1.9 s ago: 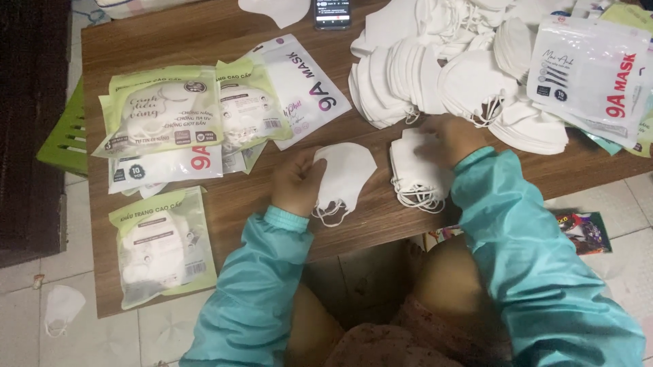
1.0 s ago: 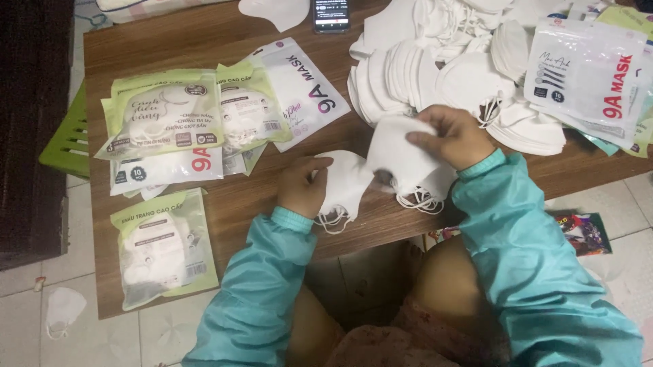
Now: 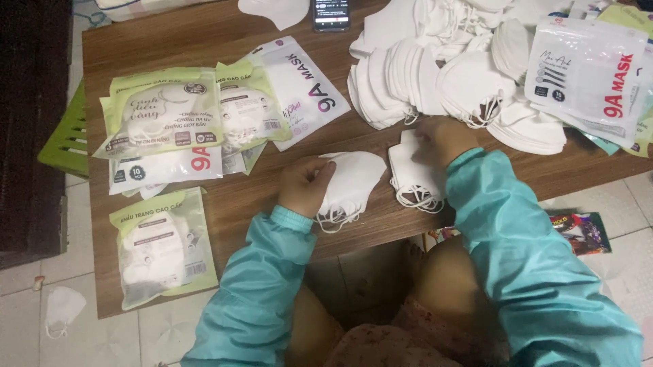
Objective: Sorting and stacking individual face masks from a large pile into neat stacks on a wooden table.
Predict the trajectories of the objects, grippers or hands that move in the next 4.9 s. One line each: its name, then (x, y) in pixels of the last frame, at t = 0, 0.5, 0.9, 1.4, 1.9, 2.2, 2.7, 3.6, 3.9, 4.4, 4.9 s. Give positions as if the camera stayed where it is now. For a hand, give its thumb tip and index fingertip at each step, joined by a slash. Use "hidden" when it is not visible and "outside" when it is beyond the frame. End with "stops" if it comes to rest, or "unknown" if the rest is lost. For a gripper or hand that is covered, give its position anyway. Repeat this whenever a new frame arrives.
white folded face mask: (415, 164) (415, 164) (415, 164) (415, 164) (416, 163) (416, 155) (403, 172) (366, 191) (353, 180) stops
right hand: (415, 155)/(415, 135) (419, 149)/(418, 140) (416, 153)/(415, 143) (416, 155)/(416, 142) (425, 140)/(421, 136) (427, 133)/(422, 127) (409, 141)/(407, 134) (373, 165)/(371, 157) (423, 146)/(422, 130) (420, 152)/(419, 133) (419, 151)/(417, 140)

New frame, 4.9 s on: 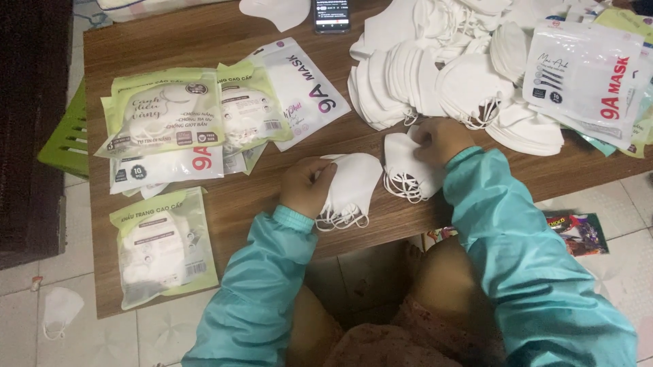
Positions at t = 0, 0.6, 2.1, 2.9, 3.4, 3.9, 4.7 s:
white folded face mask: (412, 159) (396, 163) (356, 182) (356, 182) (354, 181) hidden hidden
white folded face mask: hidden hidden (421, 159) (422, 160) (412, 142) (369, 190) (359, 183)
right hand: (419, 152)/(417, 140) (409, 151)/(404, 140) (429, 154)/(427, 124) (429, 151)/(433, 134) (419, 130)/(420, 120) (366, 174)/(365, 169) (407, 146)/(409, 132)

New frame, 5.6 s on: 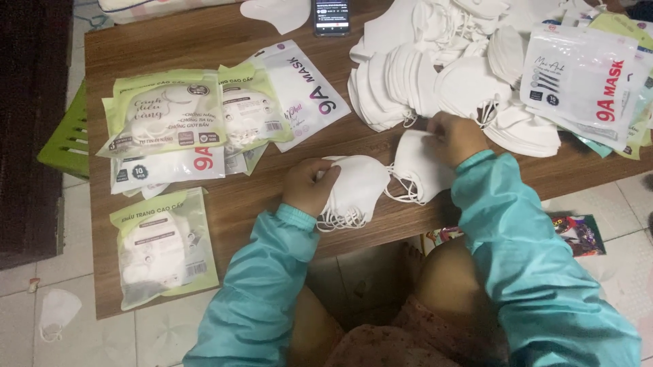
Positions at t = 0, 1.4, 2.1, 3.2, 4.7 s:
white folded face mask: (421, 160) (368, 191) (360, 182) (361, 182) hidden
white folded face mask: hidden hidden (422, 169) (419, 169) (366, 187)
right hand: (430, 143)/(430, 134) (362, 170)/(362, 165) (426, 163)/(427, 137) (426, 158)/(426, 144) (368, 165)/(367, 158)

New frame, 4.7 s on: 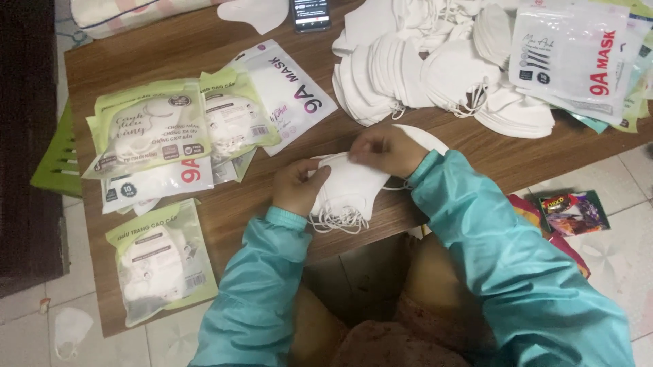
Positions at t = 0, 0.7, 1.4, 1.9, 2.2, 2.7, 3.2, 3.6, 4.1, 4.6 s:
stack of white face masks: (346, 190) (378, 165) (385, 161) (372, 166) (363, 168) (356, 154) (373, 145) (373, 151) (375, 126) (340, 125)
white folded face mask: (354, 183) (366, 177) (365, 178) (358, 172) hidden hidden hidden hidden hidden hidden
white folded face mask: hidden (401, 154) (410, 144) (426, 105) (378, 159) (367, 173) (364, 173) (362, 169) (359, 160) hidden
white folded face mask: hidden hidden hidden hidden hidden hidden hidden (403, 150) (408, 141) (367, 148)
left hand: (326, 169)/(322, 167) (341, 165)/(333, 164) (338, 167)/(333, 168) (328, 165)/(325, 166) (337, 163)/(334, 163) (332, 166)/(331, 161) (335, 158)/(336, 157) (335, 160)/(332, 160) (322, 140)/(320, 142) (312, 146)/(311, 137)
right hand: (353, 162)/(352, 155) (408, 146)/(409, 132) (411, 131)/(413, 121) (458, 85)/(464, 82) (381, 134)/(381, 126) (367, 153)/(365, 144) (363, 154)/(361, 147) (406, 133)/(412, 121) (419, 129)/(419, 117) (377, 128)/(375, 122)

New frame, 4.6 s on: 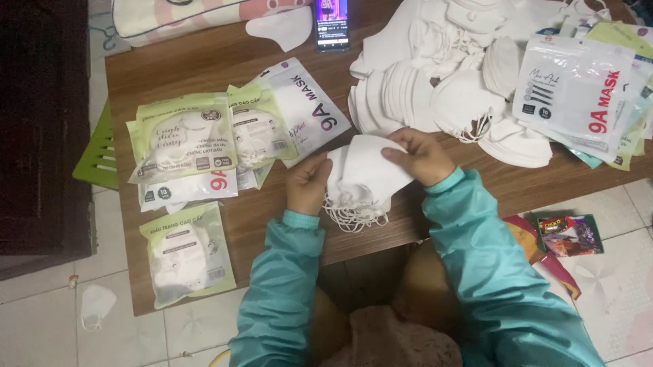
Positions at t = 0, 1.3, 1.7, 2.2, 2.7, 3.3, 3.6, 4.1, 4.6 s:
stack of white face masks: (354, 194) (358, 193) (364, 189) (382, 176) (390, 175) stops
white folded face mask: (375, 169) (325, 166) (325, 169) (328, 172) (328, 173) (334, 172) (335, 177) hidden hidden
white folded face mask: hidden hidden hidden hidden (389, 165) (363, 187) (357, 187) (350, 184) (344, 176)
left hand: (326, 163)/(326, 154) (303, 160)/(302, 154) (303, 163)/(303, 155) (310, 165)/(309, 160) (309, 165)/(309, 159) (320, 165)/(323, 159) (324, 167)/(328, 162) (334, 174)/(333, 164) (328, 171)/(321, 149)
right hand: (385, 152)/(384, 146) (358, 189)/(364, 159) (375, 183)/(380, 157) (412, 157)/(408, 147) (399, 151)/(400, 145) (365, 166)/(368, 158) (358, 169)/(360, 161) (346, 176)/(352, 146) (383, 158)/(385, 146)

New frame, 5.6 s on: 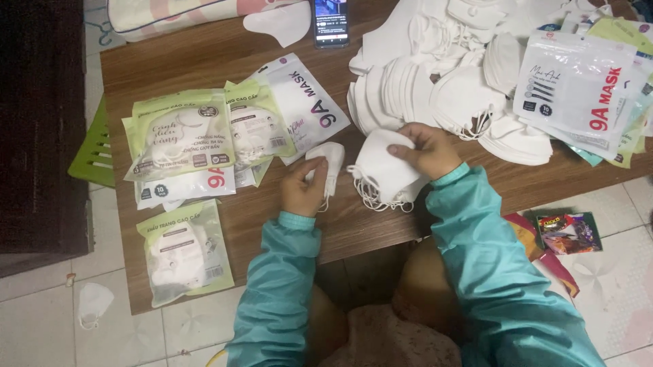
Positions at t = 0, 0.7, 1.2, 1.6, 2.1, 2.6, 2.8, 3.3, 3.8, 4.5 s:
white folded face mask: (387, 165) (363, 189) (337, 169) (337, 170) (337, 170) (337, 170) (336, 170) (335, 169) (332, 172) hidden
white folded face mask: hidden hidden (391, 168) (391, 168) (391, 168) (391, 168) (391, 168) (394, 166) (372, 184) (364, 194)
left hand: (324, 164)/(324, 160) (342, 175)/(339, 172) (318, 164)/(318, 162) (319, 165)/(320, 163) (317, 164)/(318, 161) (316, 165)/(318, 161) (317, 164)/(317, 162) (317, 166)/(317, 162) (331, 172)/(330, 168) (340, 175)/(339, 173)
right hand: (391, 149)/(392, 141) (359, 180)/(359, 168) (398, 167)/(399, 148) (407, 163)/(404, 141) (413, 151)/(407, 145) (413, 147)/(410, 149) (411, 148)/(407, 152) (400, 151)/(400, 142) (373, 168)/(373, 160) (360, 177)/(361, 167)

